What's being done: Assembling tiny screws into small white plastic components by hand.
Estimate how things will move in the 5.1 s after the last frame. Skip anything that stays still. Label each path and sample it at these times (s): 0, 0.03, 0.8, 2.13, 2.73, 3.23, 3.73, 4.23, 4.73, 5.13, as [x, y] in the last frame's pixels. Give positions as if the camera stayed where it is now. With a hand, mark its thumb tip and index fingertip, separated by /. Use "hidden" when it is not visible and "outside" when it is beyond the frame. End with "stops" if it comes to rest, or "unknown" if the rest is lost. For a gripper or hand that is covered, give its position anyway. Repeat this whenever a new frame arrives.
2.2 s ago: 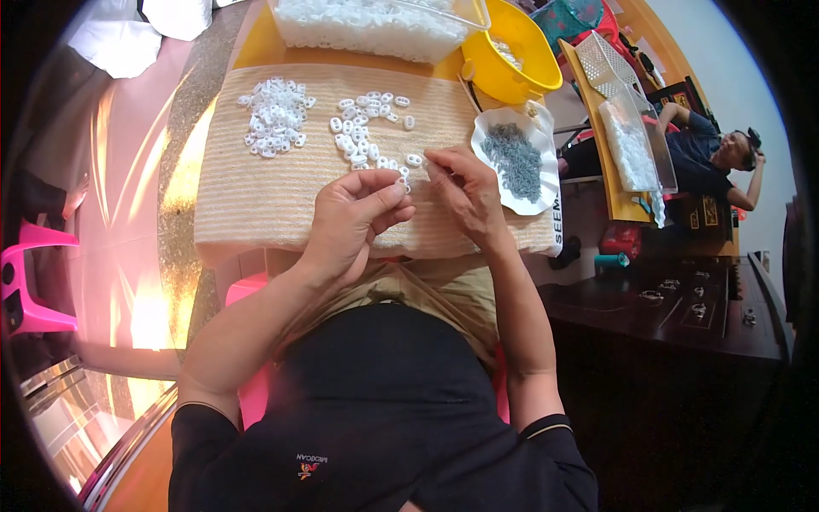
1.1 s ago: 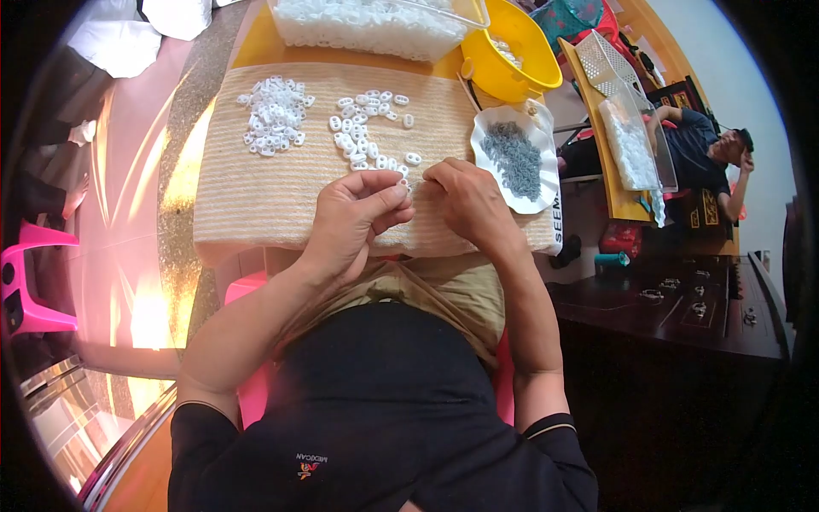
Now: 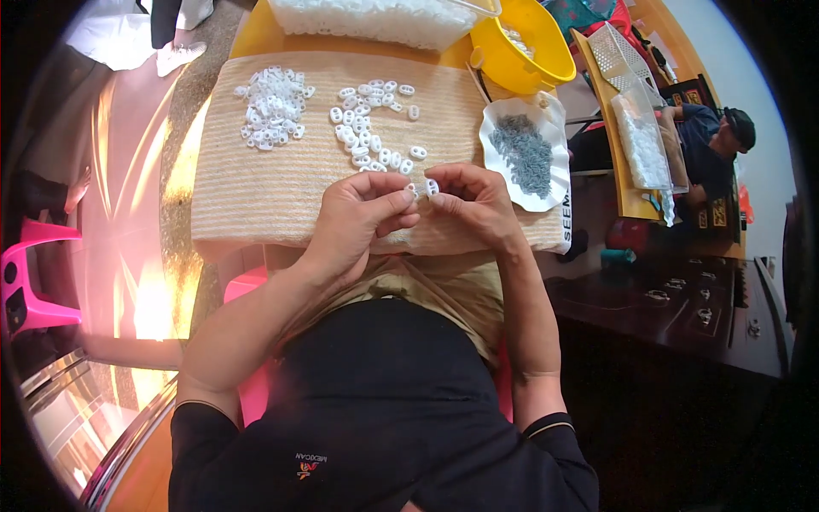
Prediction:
white oval two-hole plastic shell: [431, 187] [431, 187] [431, 193] [425, 199] [425, 202] [426, 204] [424, 206] [427, 201] [431, 205] [429, 211]
small white plastic insert: [412, 191] [411, 191] [412, 196] [416, 200] [416, 202] [416, 203] [414, 209] [416, 205] [420, 207] [420, 212]
left hand: [406, 192]/[406, 184] [406, 192]/[406, 185] [408, 197]/[408, 190] [412, 200]/[413, 194] [413, 205]/[412, 197] [411, 205]/[412, 198] [409, 211]/[409, 203] [408, 209]/[409, 198] [416, 211]/[410, 207] [419, 216]/[406, 216]
right hand: [434, 199]/[428, 175] [433, 199]/[427, 175] [433, 205]/[426, 181] [428, 213]/[419, 187] [429, 214]/[419, 190] [430, 218]/[420, 191] [428, 221]/[417, 193] [428, 216]/[419, 190] [439, 216]/[424, 192] [436, 225]/[423, 199]

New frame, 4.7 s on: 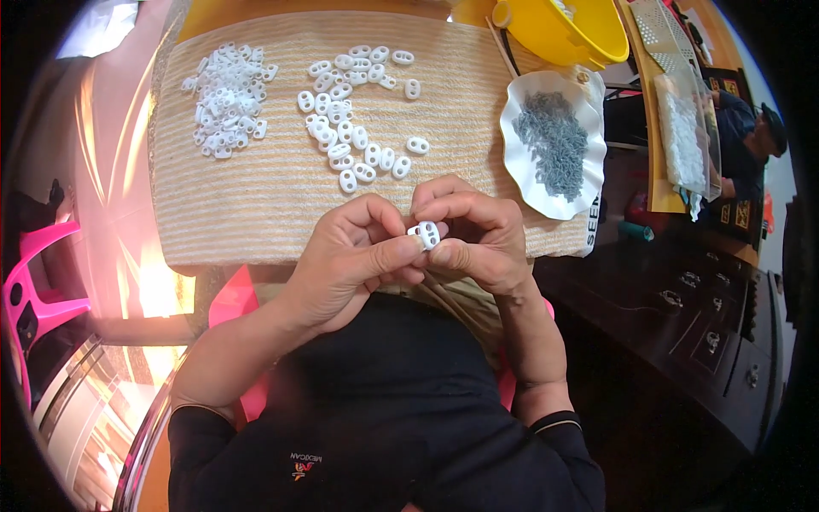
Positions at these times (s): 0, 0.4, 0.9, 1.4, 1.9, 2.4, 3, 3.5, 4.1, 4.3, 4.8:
white oval two-hole plastic shell: [429, 234] [425, 246] [421, 234] [421, 232] [438, 237] [596, 67] hidden hidden hidden hidden hidden
small white plastic insert: [386, 82] [386, 82] [386, 82] [386, 82] [386, 82] [386, 82] [386, 82] hidden hidden hidden [418, 195]
left hand: [409, 240]/[403, 231] [412, 252]/[396, 246] [413, 238]/[406, 234] [395, 215]/[410, 225] [410, 224]/[423, 234] [411, 220]/[416, 225] [420, 228]/[419, 226] [424, 230]/[425, 228] [403, 207]/[414, 195] [391, 200]/[413, 190] [401, 208]/[416, 206]
right hand: [436, 257]/[420, 215] [432, 272]/[418, 228] [424, 259]/[413, 219] [421, 256]/[418, 211] [433, 261]/[437, 224] [596, 78]/[595, 65] [451, 126]/[450, 106] [404, 88]/[410, 71] [427, 142]/[430, 138] [416, 197]/[417, 192] [455, 221]/[458, 209]

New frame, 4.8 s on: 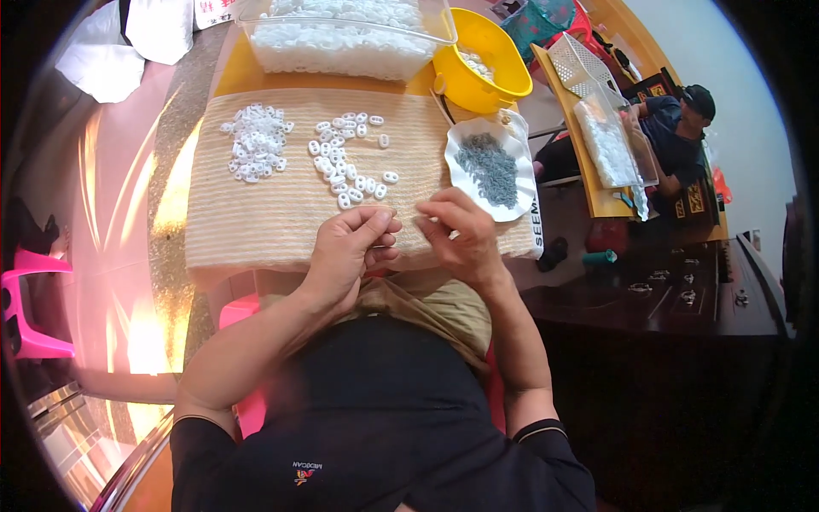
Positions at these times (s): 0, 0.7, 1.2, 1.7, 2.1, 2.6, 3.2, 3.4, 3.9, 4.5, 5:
small white plastic insert: [393, 215] hidden hidden hidden hidden hidden hidden hidden [404, 230] stops
left hand: [382, 213]/[393, 215] [387, 218]/[395, 220] [388, 219]/[395, 223] [390, 219]/[396, 223] [389, 219]/[394, 224] [389, 219]/[394, 223] [402, 232]/[403, 225] stops
right hand: [422, 222]/[422, 211] [473, 186]/[475, 177] [473, 192]/[475, 182] [472, 190]/[473, 180] [461, 203]/[465, 189] [463, 201]/[465, 200] [452, 210]/[454, 208] [431, 217]/[433, 216] [421, 219]/[417, 217] [414, 229]/[412, 228] [415, 231]/[413, 230]

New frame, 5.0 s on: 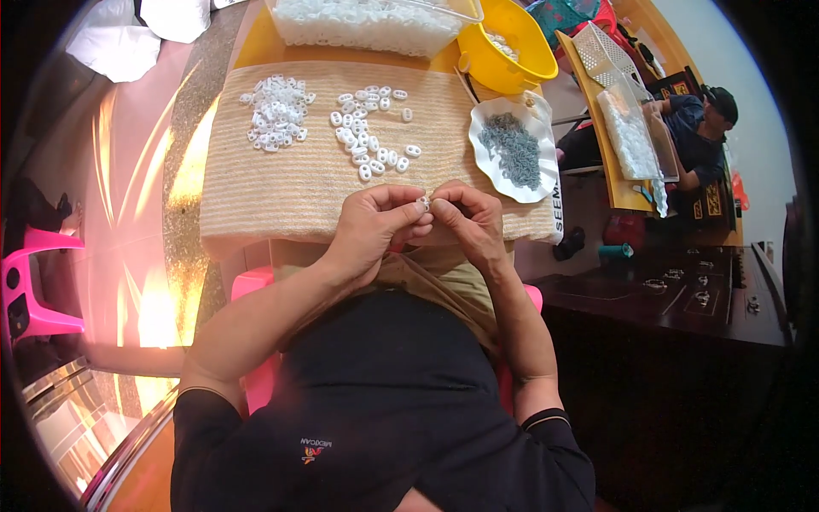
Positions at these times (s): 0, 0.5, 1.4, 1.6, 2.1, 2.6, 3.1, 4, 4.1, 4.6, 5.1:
right hand: [436, 205]/[433, 205] [434, 206]/[431, 206] [431, 203]/[426, 206] [432, 202]/[427, 208] [432, 204]/[429, 213] [437, 203]/[431, 211] [439, 203]/[431, 204] [437, 170]/[436, 168] [433, 159]/[431, 152] [420, 150]/[421, 147] [425, 153]/[425, 146]

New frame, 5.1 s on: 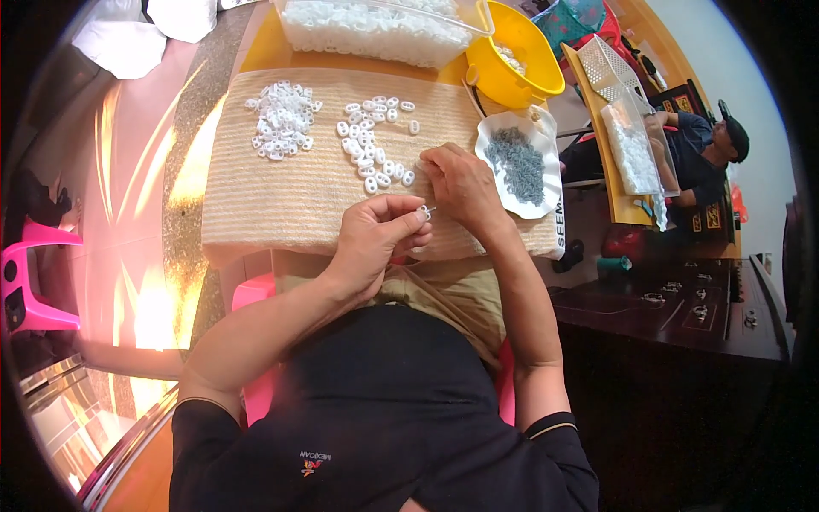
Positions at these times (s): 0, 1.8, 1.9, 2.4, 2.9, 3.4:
small white plastic insert: [425, 212] [420, 213] [420, 213] [419, 216] [417, 219] [417, 229]
white oval two-hole plastic shell: hidden [423, 177] [423, 177] [426, 175] [442, 171] [442, 177]
left hand: [419, 213]/[421, 208] [416, 215]/[415, 208] [416, 215]/[415, 208] [413, 219]/[413, 212] [411, 221]/[411, 214] [407, 231]/[408, 221]
right hand: [432, 166]/[431, 160] [429, 186]/[430, 178] [429, 186]/[430, 178] [438, 186]/[433, 172] [440, 190]/[439, 176] [441, 202]/[438, 179]

